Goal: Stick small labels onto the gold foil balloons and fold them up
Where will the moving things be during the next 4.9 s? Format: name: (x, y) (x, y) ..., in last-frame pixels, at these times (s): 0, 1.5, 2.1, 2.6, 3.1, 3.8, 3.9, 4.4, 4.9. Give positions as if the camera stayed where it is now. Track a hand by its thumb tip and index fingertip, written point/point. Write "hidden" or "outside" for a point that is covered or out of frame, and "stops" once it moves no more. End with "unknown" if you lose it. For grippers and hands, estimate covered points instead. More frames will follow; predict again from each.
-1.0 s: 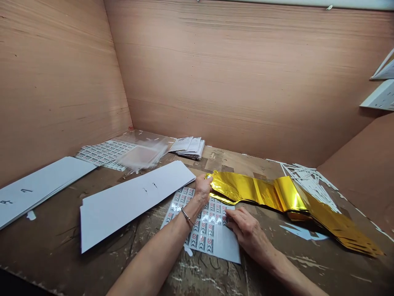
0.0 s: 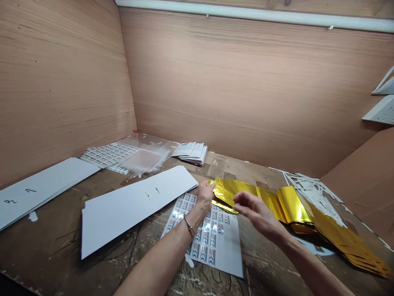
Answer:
stack of gold foil balloons: (271, 201) (267, 201) (269, 201) (258, 197) (267, 202) (269, 202) (270, 202) (269, 201) (269, 199)
left hand: (219, 184)/(216, 184) (215, 182)/(214, 185) (212, 175)/(216, 183) unknown
right hand: (236, 206)/(236, 205) (220, 199)/(220, 196) (224, 186)/(224, 193) (277, 175)/(276, 178) (305, 219)/(305, 214) (229, 213)/(226, 214) (229, 214)/(226, 215) (234, 202)/(234, 202) (222, 182)/(223, 181)

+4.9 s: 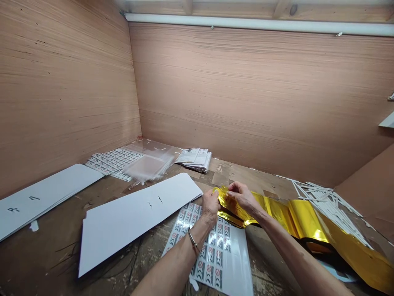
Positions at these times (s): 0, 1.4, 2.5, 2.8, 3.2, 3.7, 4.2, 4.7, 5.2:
right hand: (228, 192)/(229, 191) (231, 203)/(228, 207) unknown

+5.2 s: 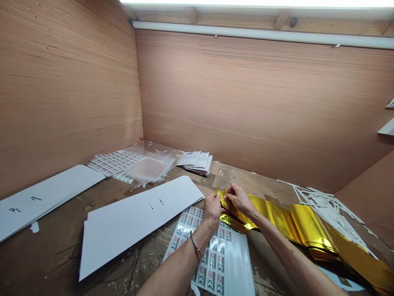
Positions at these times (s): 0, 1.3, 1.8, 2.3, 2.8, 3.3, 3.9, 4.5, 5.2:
stack of gold foil balloons: (281, 219) (282, 220) (276, 217) (281, 221) (285, 223) (288, 224) (283, 220) stops
sheet of small CE labels: (214, 255) (214, 255) (214, 255) (214, 255) (212, 264) (210, 270) stops
right hand: (228, 195)/(228, 195) (230, 200)/(232, 204) (262, 191)/(265, 189) (300, 266)/(293, 237) outside/(220, 283) (246, 264)/(237, 251) (239, 240)/(236, 246) (240, 242)/(238, 249) (239, 244)/(233, 244)

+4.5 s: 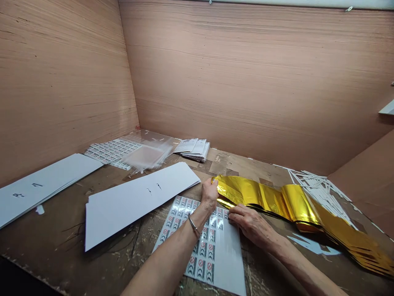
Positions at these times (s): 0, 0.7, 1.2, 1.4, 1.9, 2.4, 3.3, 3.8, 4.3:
left hand: (220, 181)/(220, 183) (219, 181)/(220, 183) (219, 178)/(219, 183) (218, 177)/(219, 183) (217, 178)/(219, 183) (217, 178)/(218, 184) (216, 173)/(221, 181) (222, 180)/(221, 180) (222, 181)/(220, 182)
right hand: (232, 218)/(231, 225) (232, 220)/(226, 220) (236, 191)/(233, 192) (235, 179)/(231, 180) (229, 179)/(225, 181) (223, 189)/(219, 190) (223, 184)/(226, 188) (246, 174)/(249, 172) (314, 212)/(314, 205)

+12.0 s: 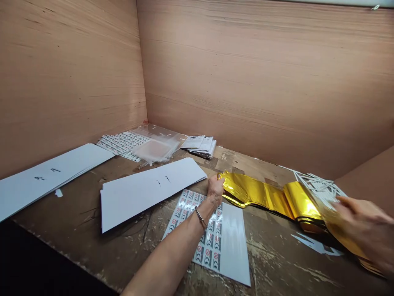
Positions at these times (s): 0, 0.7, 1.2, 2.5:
right hand: (313, 207)/(311, 207) (225, 205)/(224, 213) (226, 209)/(224, 212) (228, 202)/(226, 206)

